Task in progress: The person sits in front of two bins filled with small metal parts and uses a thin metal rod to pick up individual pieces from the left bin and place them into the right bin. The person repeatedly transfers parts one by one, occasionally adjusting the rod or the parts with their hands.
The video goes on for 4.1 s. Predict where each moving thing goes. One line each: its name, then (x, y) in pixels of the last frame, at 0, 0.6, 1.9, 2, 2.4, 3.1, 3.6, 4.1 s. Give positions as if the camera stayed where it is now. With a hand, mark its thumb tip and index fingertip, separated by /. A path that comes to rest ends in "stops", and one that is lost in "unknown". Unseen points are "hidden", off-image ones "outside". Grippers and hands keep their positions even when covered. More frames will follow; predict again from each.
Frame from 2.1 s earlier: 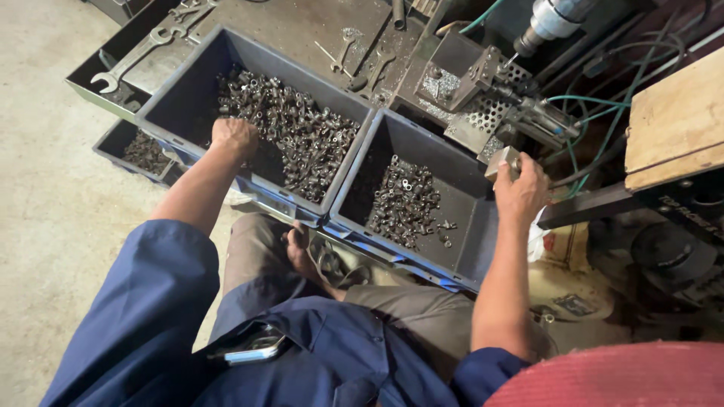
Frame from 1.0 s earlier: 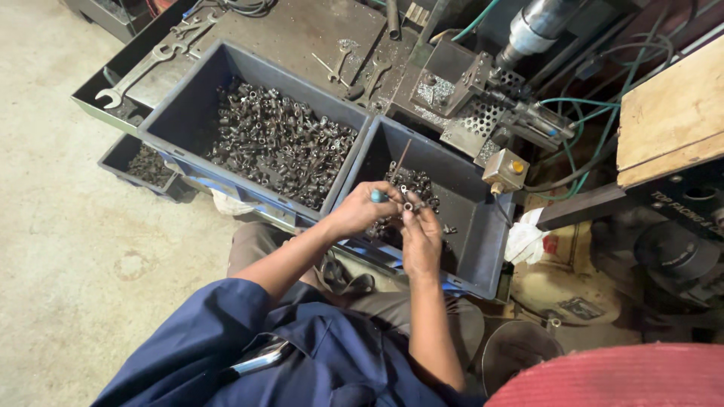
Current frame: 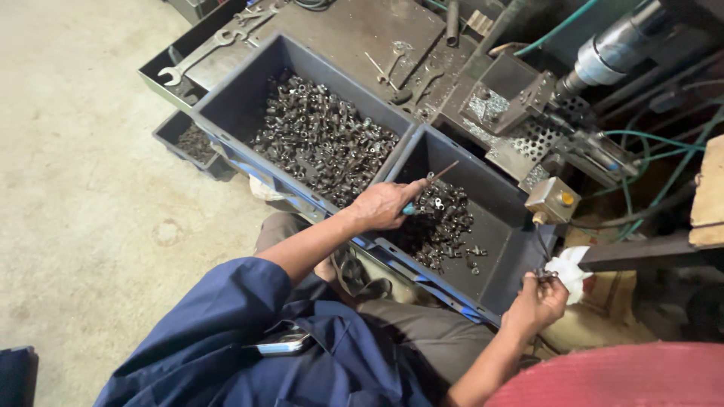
thin metal rod tool with teal handle: (430, 183) (419, 206) (545, 113) (550, 117) (507, 122) (548, 110) (406, 196) (413, 203)
small metal rocker part: (544, 276) (538, 265) (522, 266) (521, 266) (523, 266) (520, 264) (521, 216) (547, 127)
left hand: (401, 213)/(424, 181) (403, 213)/(422, 196) (525, 104)/(527, 101) (531, 106)/(530, 104) (505, 131)/(510, 123) (529, 115)/(532, 110) (405, 201)/(420, 191) (403, 208)/(420, 193)
right hand: (530, 274)/(548, 273) (540, 274)/(547, 272) (525, 276)/(532, 275) (524, 276)/(531, 275) (526, 275)/(532, 273) (525, 273)/(530, 271) (528, 225)/(533, 218) (561, 119)/(562, 122)

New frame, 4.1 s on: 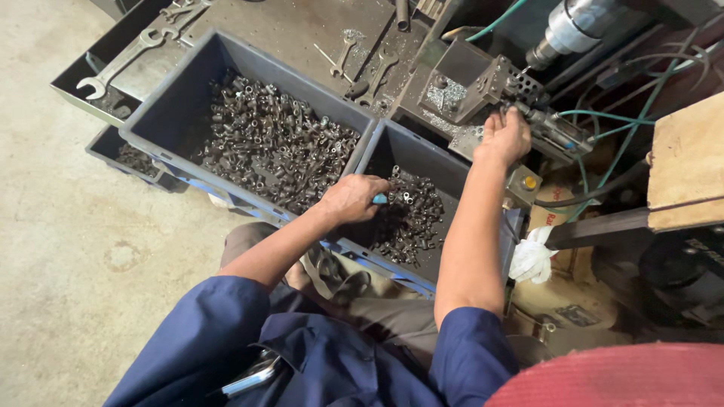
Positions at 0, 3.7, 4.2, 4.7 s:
thin metal rod tool with teal handle: (382, 199) (349, 233) (327, 246) (326, 252)
left hand: (373, 206)/(388, 188) (346, 248)/(347, 234) (325, 276)/(330, 257) (329, 281)/(330, 265)

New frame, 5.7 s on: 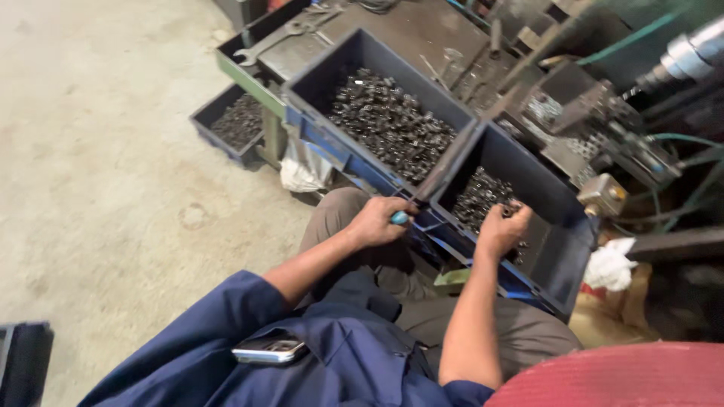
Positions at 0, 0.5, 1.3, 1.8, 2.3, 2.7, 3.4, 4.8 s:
thin metal rod tool with teal handle: (412, 222) (398, 221) (596, 116) (490, 134) (475, 176) (479, 177) (478, 176) (389, 88)
small metal rocker part: (509, 209) (506, 210) (511, 231) (514, 235) (576, 148) (587, 133) hidden hidden
left hand: (408, 223)/(414, 212) (394, 217)/(406, 192) (580, 114)/(579, 106) (497, 145)/(501, 136) (467, 180)/(480, 170) (469, 182)/(484, 172) (470, 181)/(483, 170) (371, 124)/(377, 115)
right hand: (501, 206)/(511, 206) (499, 211)/(511, 205) (512, 240)/(515, 240) (519, 243)/(522, 241) (588, 147)/(589, 145) (602, 125)/(602, 127) (587, 157)/(597, 146) (521, 239)/(546, 230)

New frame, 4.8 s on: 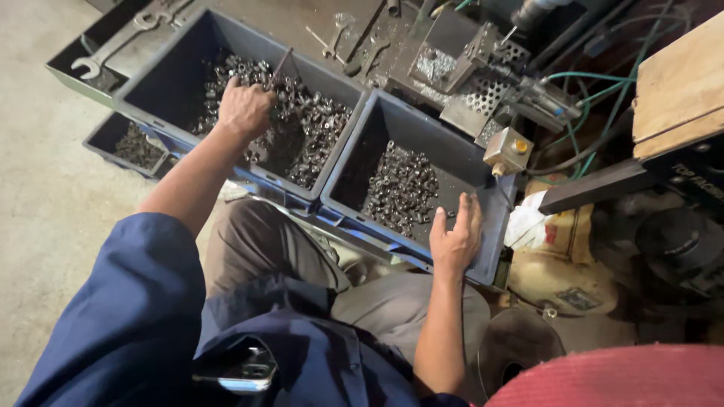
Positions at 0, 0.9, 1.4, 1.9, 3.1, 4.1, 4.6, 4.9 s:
thin metal rod tool with teal handle: (275, 72) (276, 97) hidden hidden (421, 166) (490, 61) (380, 145) (280, 160)
left hand: (266, 117)/(271, 104) (277, 135)/(274, 135) (276, 135)/(275, 134) (277, 135)/(274, 136) (436, 207)/(434, 196) (468, 70)/(471, 64) (364, 163)/(372, 146) (300, 148)/(300, 137)
right hand: (444, 211)/(466, 196) (452, 200)/(495, 184) (507, 198)/(509, 182) (446, 213)/(477, 188) (435, 215)/(441, 199) (444, 213)/(455, 200) (456, 217)/(464, 206) (452, 217)/(453, 210)

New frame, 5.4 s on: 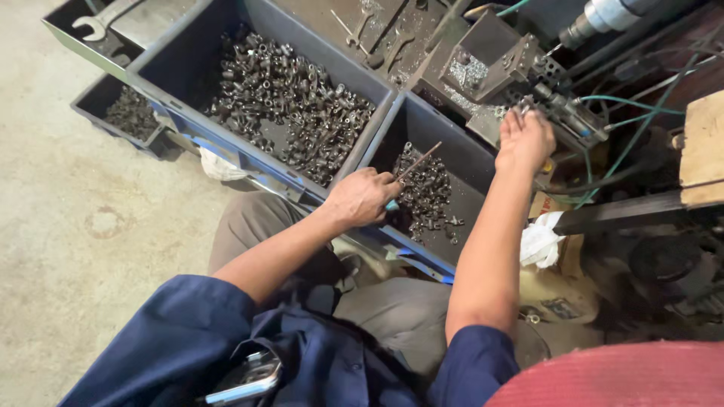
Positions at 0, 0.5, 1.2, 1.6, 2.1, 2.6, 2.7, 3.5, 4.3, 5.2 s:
thin metal rod tool with teal handle: (407, 173) (406, 173) (407, 172) (404, 160) (340, 93) (324, 66) (324, 66) (316, 61) (423, 185) (411, 175)
small metal rocker part: (516, 111) (528, 93) hidden hidden hidden hidden hidden hidden hidden hidden
small metal rocker part: hidden hidden hidden hidden hidden hidden hidden hidden (436, 214) (492, 223)
left hand: (382, 207)/(393, 190) (384, 210)/(391, 194) (385, 210)/(391, 194) (383, 201)/(393, 179) (332, 100)/(340, 85) (311, 100)/(312, 98) (312, 98)/(314, 97) (316, 103)/(315, 91) (387, 228)/(411, 202) (386, 205)/(405, 173)
right hand: (532, 111)/(535, 105) (541, 85)/(537, 83) (550, 164)/(563, 154) (490, 187)/(531, 163) (440, 217)/(473, 197) (479, 232)/(467, 198) (460, 217)/(474, 202) (494, 291)/(520, 274) (454, 210)/(454, 200) (498, 223)/(501, 218)

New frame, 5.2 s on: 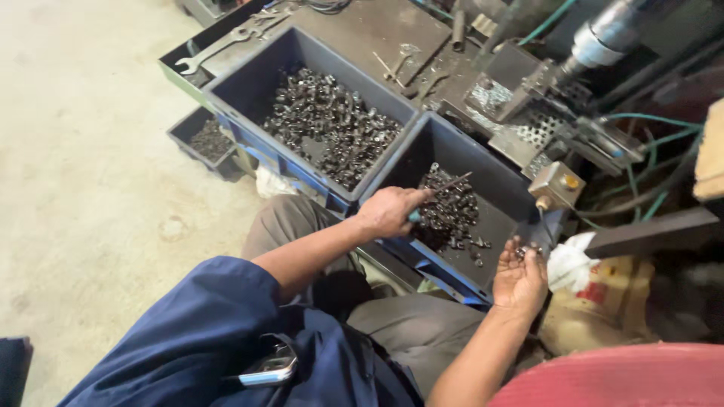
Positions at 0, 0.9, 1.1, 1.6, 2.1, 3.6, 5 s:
thin metal rod tool with teal handle: (436, 192) (546, 89) (465, 112) (430, 168) (435, 174) (330, 79) (450, 213)
small metal rocker part: (525, 251) (548, 260) (546, 260) (542, 186) (559, 118) hidden hidden
left hand: (410, 220)/(429, 190) (529, 97)/(532, 90) (477, 119)/(476, 114) (420, 171)/(430, 160) (423, 176)/(432, 164) (316, 109)/(318, 108) (459, 222)/(458, 210)
right hand: (531, 252)/(535, 246) (540, 264)/(556, 267) (548, 267)/(553, 265) (547, 194)/(553, 187) (571, 106)/(573, 109) (449, 234)/(463, 224) (464, 214)/(474, 209)

